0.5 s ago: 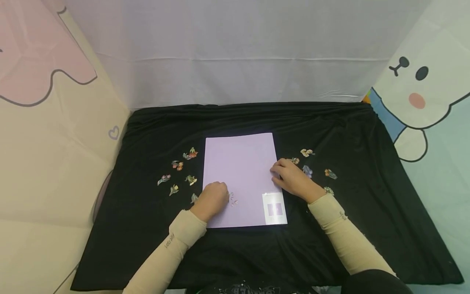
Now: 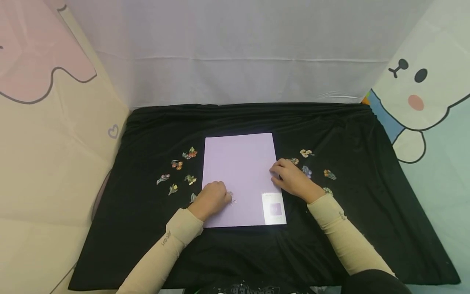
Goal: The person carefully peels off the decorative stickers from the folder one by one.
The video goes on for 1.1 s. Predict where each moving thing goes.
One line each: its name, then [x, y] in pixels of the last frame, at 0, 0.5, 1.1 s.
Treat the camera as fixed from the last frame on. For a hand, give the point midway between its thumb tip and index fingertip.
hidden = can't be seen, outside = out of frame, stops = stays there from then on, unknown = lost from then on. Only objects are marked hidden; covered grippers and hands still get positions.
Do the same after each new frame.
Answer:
purple flower sticker: [232, 198] [193, 199] [177, 204]
left hand: [223, 196] [186, 200] [163, 203]

